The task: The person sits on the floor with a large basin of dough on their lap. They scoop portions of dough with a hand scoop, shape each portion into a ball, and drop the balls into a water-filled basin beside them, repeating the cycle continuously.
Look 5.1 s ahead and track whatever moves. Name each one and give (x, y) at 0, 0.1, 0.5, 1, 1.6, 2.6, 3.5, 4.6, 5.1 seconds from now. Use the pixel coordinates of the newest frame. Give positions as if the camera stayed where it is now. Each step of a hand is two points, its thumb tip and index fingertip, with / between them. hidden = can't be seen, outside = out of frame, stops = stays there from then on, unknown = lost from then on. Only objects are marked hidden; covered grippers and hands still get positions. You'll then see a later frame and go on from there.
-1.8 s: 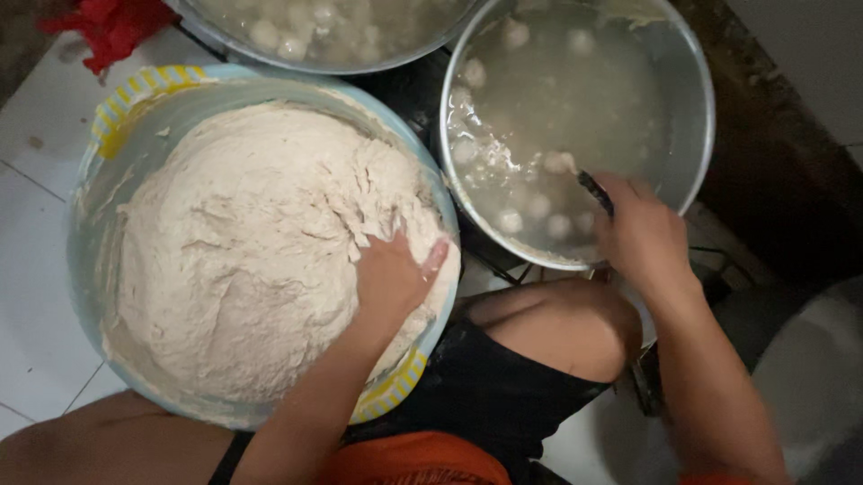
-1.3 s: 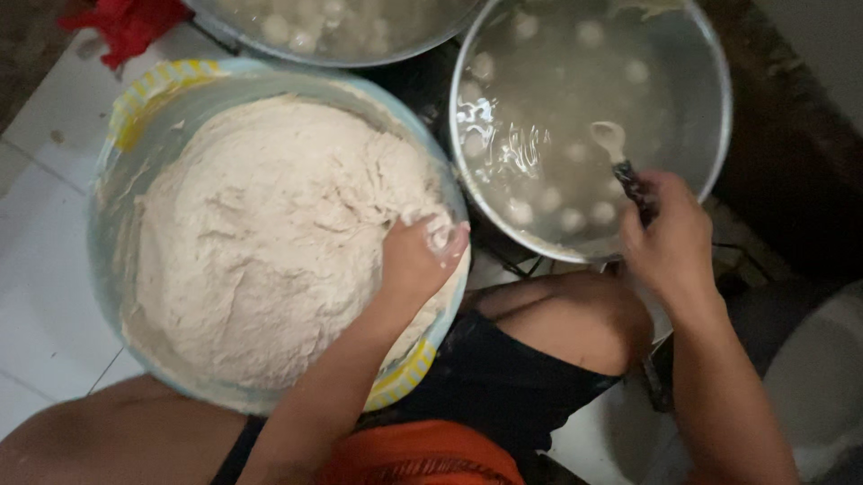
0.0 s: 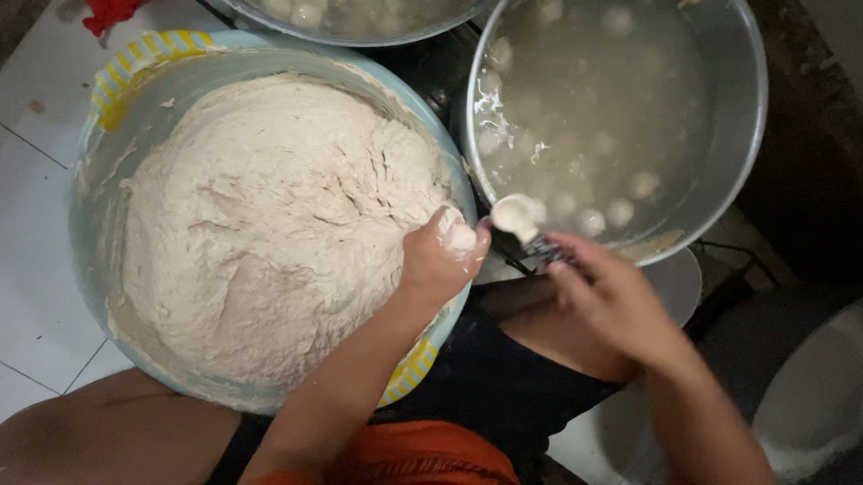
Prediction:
small white scoop with black handle: (531, 236) (510, 248) (531, 220) (555, 219) (526, 176) (490, 231) (514, 234) (512, 247) (519, 201)
pale dough ball: (460, 237) (468, 236) (511, 190) hidden hidden hidden hidden hidden hidden
pale dough ball: hidden hidden hidden (455, 235) (506, 146) hidden hidden hidden hidden
pale dough ball: hidden hidden hidden hidden hidden hidden hidden (466, 240) (502, 170)
left hand: (486, 231)/(464, 229) (487, 239)/(469, 229) (476, 239)/(442, 211) (480, 225)/(462, 215) (425, 148)/(355, 118) (475, 220)/(458, 207) (482, 225)/(458, 207) (487, 240)/(463, 209) (475, 261)/(423, 210)
right hand: (554, 277)/(544, 239) (533, 286)/(528, 242) (551, 252)/(536, 210) (572, 253)/(563, 211) (547, 212)/(531, 182) (516, 265)/(508, 228) (542, 276)/(529, 234) (539, 290)/(526, 243) (542, 237)/(528, 200)

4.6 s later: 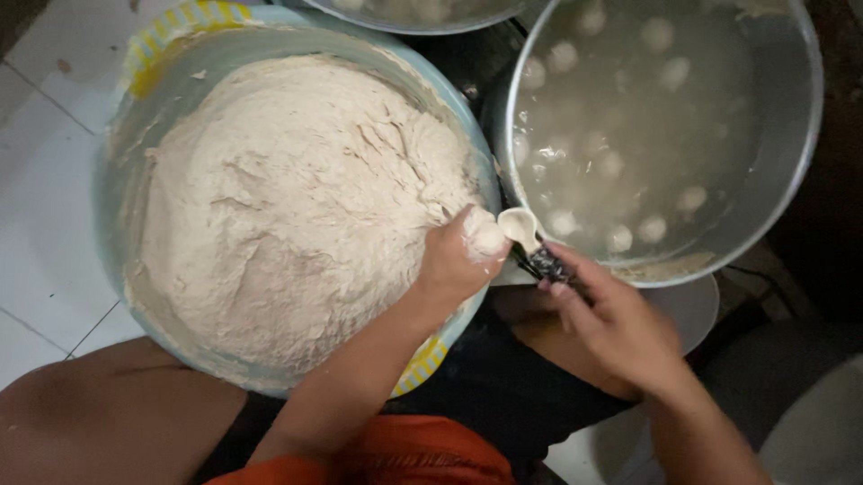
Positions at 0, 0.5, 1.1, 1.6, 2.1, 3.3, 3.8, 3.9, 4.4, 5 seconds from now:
small white scoop with black handle: (534, 251) (545, 205) (620, 96) (514, 233) (577, 144) (518, 235) (500, 241) (494, 237) (575, 107) (576, 169)
pale dough ball: (487, 238) (531, 171) hidden hidden hidden hidden hidden hidden hidden hidden
pale dough ball: hidden hidden hidden (484, 211) (558, 117) hidden hidden hidden hidden hidden
pale dough ball: hidden hidden hidden hidden hidden hidden (473, 218) (472, 214) (560, 78) hidden
left hand: (509, 241)/(487, 208) (494, 261)/(446, 205) (497, 191)/(457, 169) (500, 216)/(490, 196) (499, 206)/(467, 192) (470, 201)/(443, 181) (484, 224)/(477, 204) (476, 233)/(460, 201) (351, 184)/(282, 168) (496, 206)/(474, 193)
right hand: (557, 297)/(549, 248) (566, 244)/(554, 204) (622, 145)/(640, 107) (539, 268)/(539, 228) (593, 182)/(595, 145) (553, 275)/(539, 235) (527, 275)/(519, 235) (522, 273)/(501, 247) (591, 151)/(592, 116) (605, 224)/(593, 198)

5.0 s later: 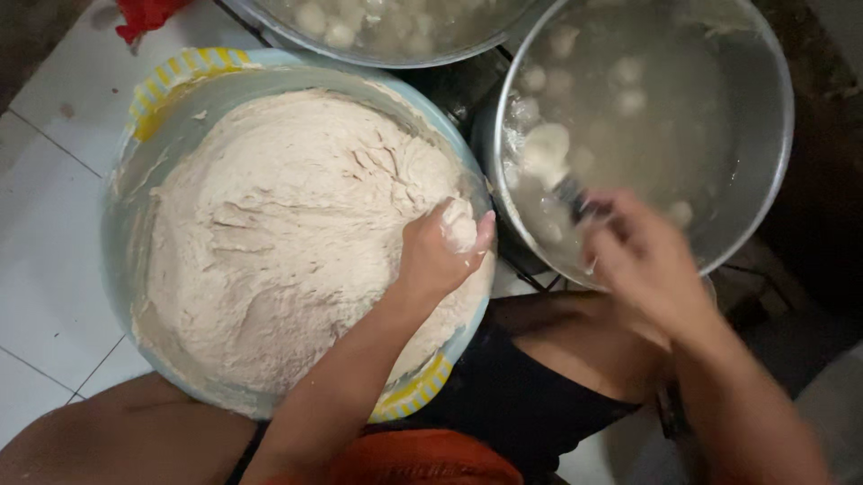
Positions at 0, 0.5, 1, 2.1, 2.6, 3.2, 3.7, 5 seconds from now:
small white scoop with black handle: (562, 182) (510, 234) (530, 230) (528, 237) (499, 254) (571, 111) (512, 243) (506, 266)
pale dough ball: (458, 229) (486, 207) hidden hidden hidden hidden hidden hidden
pale dough ball: hidden hidden hidden (464, 242) (475, 230) (552, 92) hidden hidden
left hand: (489, 221)/(466, 210) (481, 233)/(455, 212) (490, 231)/(452, 205) (491, 235)/(462, 217) (474, 263)/(438, 213) (488, 230)/(444, 211) (489, 235)/(472, 214) (491, 246)/(486, 237)
right hand: (595, 233)/(581, 209) (546, 270)/(528, 248) (565, 270)/(548, 238) (560, 282)/(543, 240) (535, 289)/(512, 257) (587, 150)/(598, 114) (540, 280)/(531, 243) (532, 303)/(516, 266)

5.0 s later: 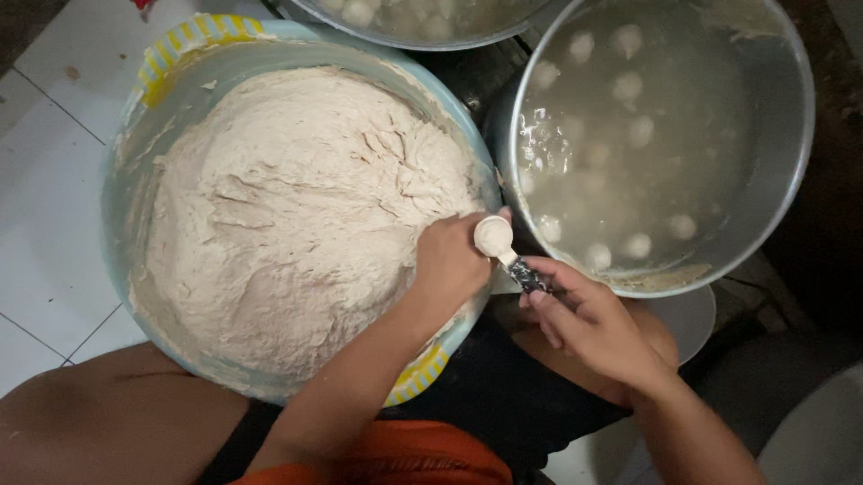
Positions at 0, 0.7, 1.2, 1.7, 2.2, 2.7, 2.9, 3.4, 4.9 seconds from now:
small white scoop with black handle: (511, 260) (674, 162) (671, 183) (565, 253) (516, 275) (634, 243) (549, 271) (562, 265) (644, 180)
pale dough ball: hidden hidden hidden (470, 235) (496, 251) hidden hidden hidden hidden
pale dough ball: hidden hidden hidden hidden hidden hidden (486, 256) (547, 233) hidden
left hand: (497, 239)/(493, 230) (160, 80)/(139, 125) (487, 116)/(454, 121) (497, 238)/(482, 229) (495, 259)/(478, 235) (495, 233)/(474, 232) (508, 248)/(489, 246) (504, 252)/(459, 228) (497, 262)/(453, 222)
right hand: (535, 299)/(521, 261) (673, 199)/(690, 175) (676, 216)/(688, 199) (584, 285)/(576, 258) (537, 309)/(526, 275) (630, 278)/(642, 243) (568, 309)/(569, 267) (577, 307)/(572, 264) (658, 217)/(671, 191)

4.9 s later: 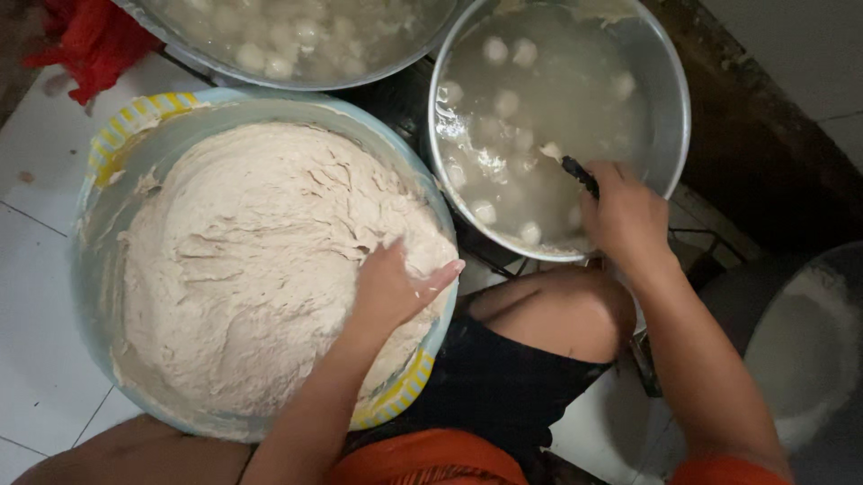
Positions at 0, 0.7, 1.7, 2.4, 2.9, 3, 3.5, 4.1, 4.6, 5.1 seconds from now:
small white scoop with black handle: (568, 163) (479, 271) (486, 273) (568, 227) (480, 273) (489, 260) (565, 167) (488, 262) (540, 232) (492, 265)
pale dough ball: hidden hidden hidden (442, 259) (458, 253) (469, 240) (547, 156) hidden hidden hidden
pale dough ball: hidden hidden hidden hidden hidden hidden hidden (442, 263) (521, 207) hidden
left hand: (456, 264)/(409, 238) (467, 260)/(454, 251) (473, 261)/(457, 255) (463, 246)/(443, 248) (460, 273)/(426, 250) (462, 285)/(415, 261) (432, 236)/(380, 224) (463, 257)/(444, 252) (461, 253)/(423, 243) (473, 255)/(454, 251)
right hand: (588, 193)/(593, 167) (502, 300)/(495, 271) (507, 302)/(496, 270) (571, 262)/(566, 228) (499, 302)/(483, 274) (511, 291)/(498, 262) (587, 201)/(586, 169) (506, 286)/(500, 256) (556, 267)/(551, 228) (510, 295)/(503, 255)

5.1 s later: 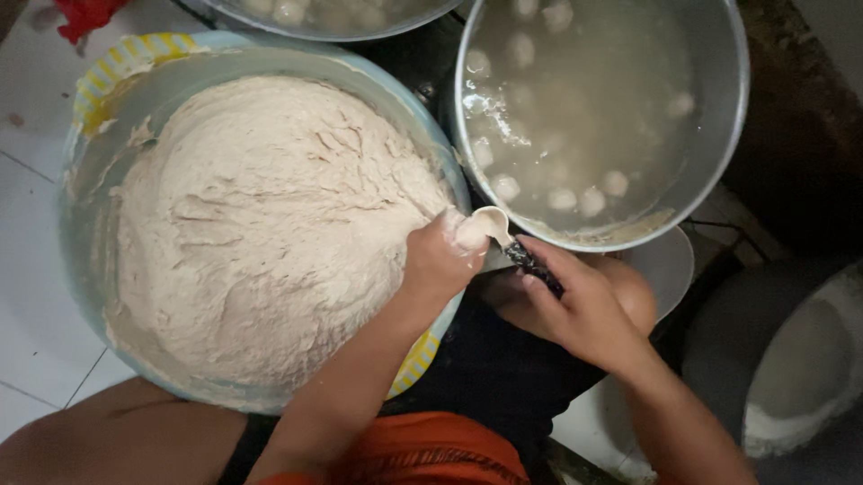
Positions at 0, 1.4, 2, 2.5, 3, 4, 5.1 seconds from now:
small white scoop with black handle: (510, 245) (498, 251) (607, 139) (520, 241) (523, 240) (526, 245) (563, 228)
pale dough ball: hidden (477, 229) (591, 124) hidden hidden hidden hidden
pale dough ball: hidden hidden hidden (454, 237) (504, 214) hidden hidden
left hand: (489, 233)/(468, 227) (459, 252)/(422, 219) (418, 242)/(342, 219) (477, 232)/(451, 220) (469, 236)/(436, 222) (475, 238)/(443, 220) (478, 239)/(434, 223)
right hand: (526, 279)/(523, 236) (519, 284)/(505, 251) (629, 175)/(633, 145) (548, 279)/(534, 256) (551, 286)/(541, 245) (543, 285)/(530, 239) (570, 269)/(575, 219)

